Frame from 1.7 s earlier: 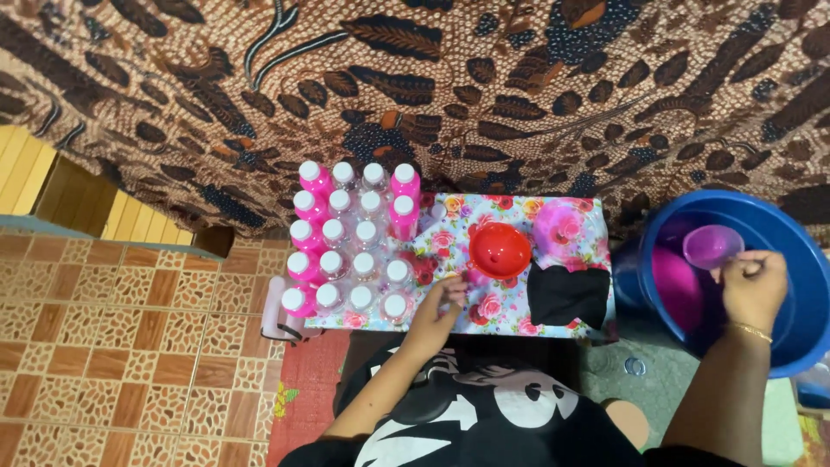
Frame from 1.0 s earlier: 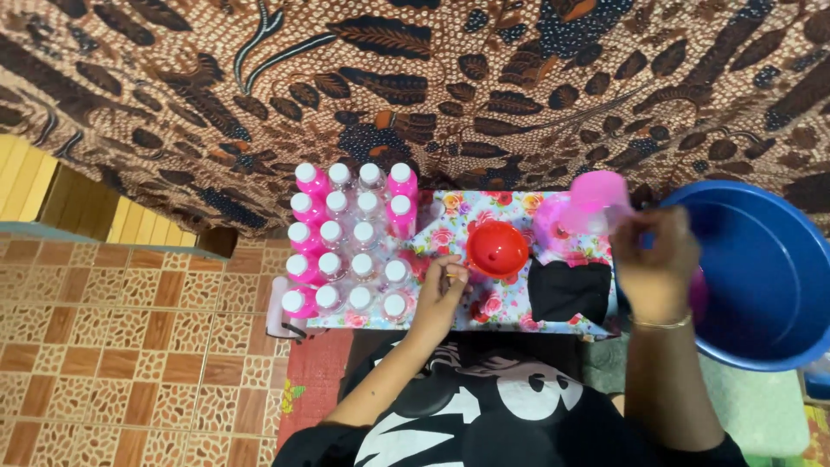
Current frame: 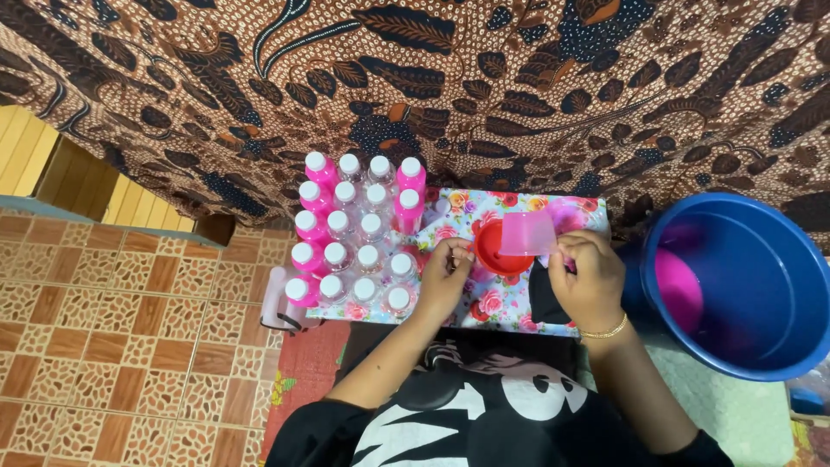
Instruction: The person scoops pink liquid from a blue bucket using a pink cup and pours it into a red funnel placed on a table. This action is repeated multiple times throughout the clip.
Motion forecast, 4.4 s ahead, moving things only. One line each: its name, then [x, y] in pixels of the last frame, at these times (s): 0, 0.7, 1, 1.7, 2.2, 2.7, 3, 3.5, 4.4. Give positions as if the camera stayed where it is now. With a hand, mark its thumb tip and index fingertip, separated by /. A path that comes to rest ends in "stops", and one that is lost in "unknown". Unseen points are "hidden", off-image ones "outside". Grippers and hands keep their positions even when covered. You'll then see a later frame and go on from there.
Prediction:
translucent pink measuring cup: [528, 233] [552, 202] [547, 233] [527, 211] [542, 251] [537, 217] [550, 223] [542, 250] [532, 243]
left hand: [471, 257]/[470, 246] [476, 272]/[475, 261] [472, 262]/[473, 250] [476, 272]/[478, 259] [480, 276]/[478, 265] [472, 268]/[471, 256] [469, 264]/[469, 249] [472, 277]/[469, 256] [462, 340]/[467, 295]
right hand: [558, 246]/[564, 255] [580, 212]/[582, 218] [575, 238]/[578, 252] [557, 208]/[557, 229] [568, 261]/[563, 256] [574, 222]/[569, 209] [595, 236]/[578, 218] [571, 261]/[570, 262] [555, 229]/[554, 244]

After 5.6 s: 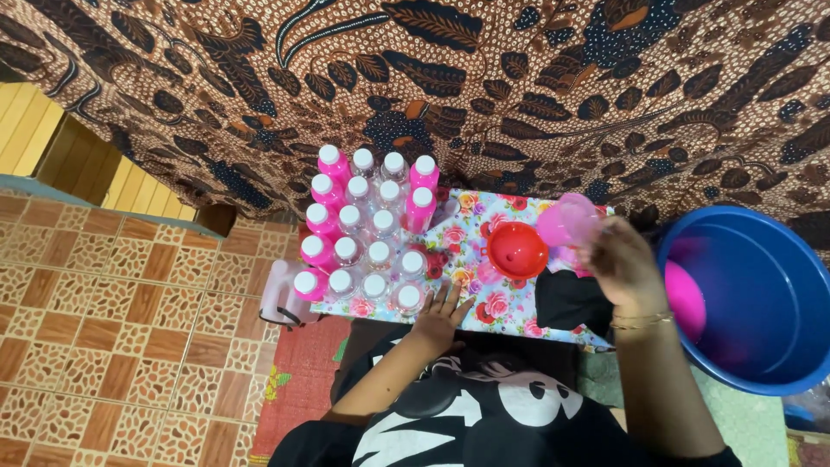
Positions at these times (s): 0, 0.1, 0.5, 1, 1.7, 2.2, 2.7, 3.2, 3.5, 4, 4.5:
translucent pink measuring cup: [568, 223] [604, 223] [730, 255] hidden hidden hidden hidden [697, 255] [690, 256] [693, 259] [682, 250]
right hand: [595, 237]/[602, 231] [630, 239]/[633, 235] [758, 269]/[765, 261] [691, 261]/[696, 246] [672, 263]/[669, 263] [655, 262]/[657, 271] [679, 259]/[684, 258] [731, 255]/[726, 258] [717, 263]/[716, 261] [724, 261]/[727, 259] [711, 264]/[703, 259]

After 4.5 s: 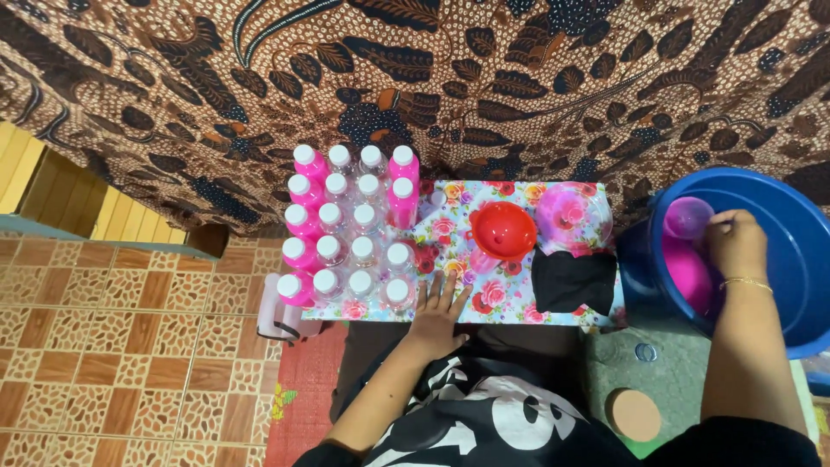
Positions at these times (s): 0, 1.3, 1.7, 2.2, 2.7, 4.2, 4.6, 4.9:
right hand: [719, 229]/[710, 225] [706, 233]/[696, 224] [711, 235]/[698, 226] [711, 234]/[697, 226] [709, 237]/[696, 227] [705, 232]/[692, 237] [719, 235]/[706, 227] [724, 237]/[713, 226]

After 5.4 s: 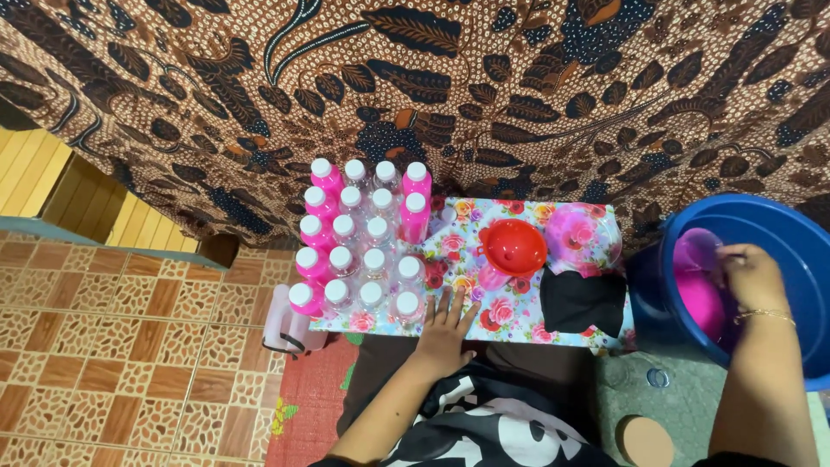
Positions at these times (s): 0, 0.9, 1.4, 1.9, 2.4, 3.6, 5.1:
translucent pink measuring cup: [696, 250] [686, 256] [684, 255] [687, 252] [694, 244] [691, 248] [532, 219]
left hand: [474, 353]/[478, 303] [491, 328]/[469, 280] [509, 281]/[491, 254] [512, 285]/[492, 255] stops
right hand: [730, 260]/[716, 252] [714, 256]/[703, 254] [706, 265]/[694, 266] [717, 255]/[704, 252] [717, 249]/[715, 244] [713, 252]/[707, 249] [557, 224]/[568, 235]

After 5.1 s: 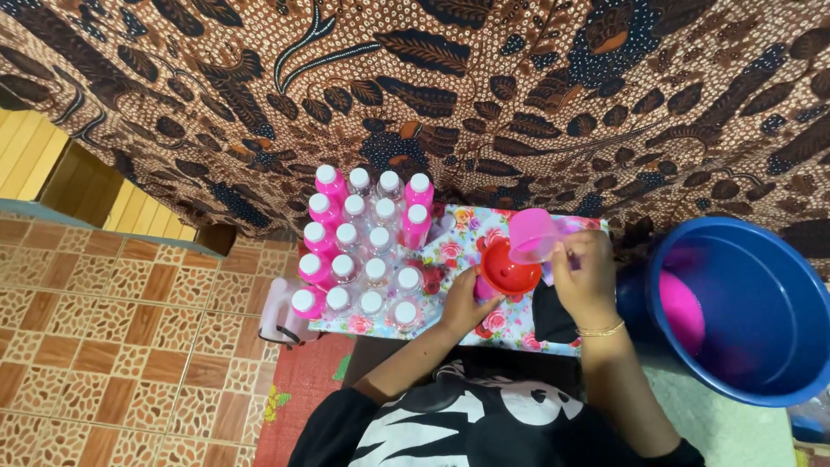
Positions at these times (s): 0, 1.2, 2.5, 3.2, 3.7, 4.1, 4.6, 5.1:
translucent pink measuring cup: [533, 236] [518, 239] [531, 228] [521, 258] [545, 232] [536, 228] [555, 268] [528, 264]
left hand: [506, 298]/[488, 267] [504, 299]/[489, 266] [531, 355]/[538, 340] [550, 338]/[552, 331] [546, 343]/[546, 331] [546, 346]/[547, 332] [544, 342]/[544, 333] [541, 348]/[540, 335]
right hand: [557, 242]/[566, 254] [538, 246]/[545, 243] [555, 239]/[561, 235] [545, 260]/[551, 260] [572, 232]/[574, 241] [562, 222]/[564, 232] [581, 256]/[583, 262] [566, 254]/[555, 246]

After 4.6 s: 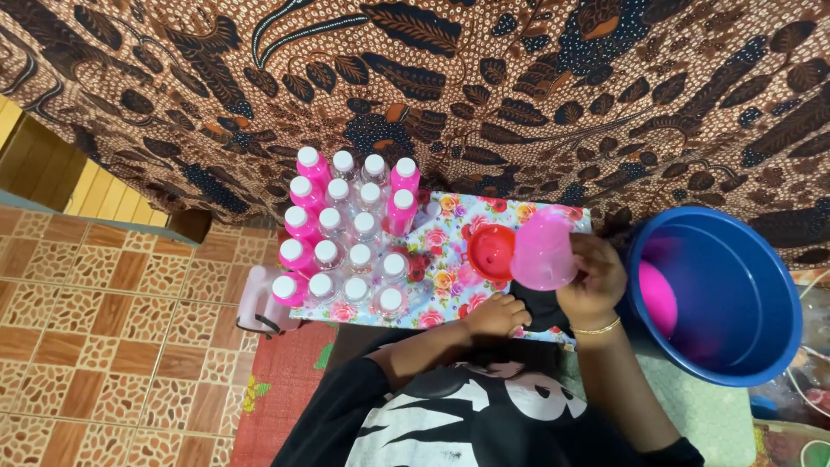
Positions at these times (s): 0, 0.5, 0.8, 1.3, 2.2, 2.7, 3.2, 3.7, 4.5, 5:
translucent pink measuring cup: [543, 253] [519, 247] [525, 249] [537, 239] [619, 217] [677, 263] [654, 263] [644, 262] hidden hidden
left hand: [527, 328]/[527, 319] [525, 333]/[524, 321] [525, 331]/[531, 319] [526, 332]/[537, 317] [480, 300]/[468, 282] [486, 277]/[460, 241] [485, 273]/[464, 243] [488, 271]/[470, 241] [487, 277]/[472, 244] [484, 275]/[469, 248]
right hand: [569, 241]/[571, 246] [557, 237]/[546, 229] [557, 239]/[551, 234] [544, 226]/[551, 229] [634, 234]/[633, 239] [694, 270]/[699, 277] [665, 261]/[676, 261] [660, 247]/[656, 248] [634, 251]/[630, 251] [655, 246]/[651, 250]

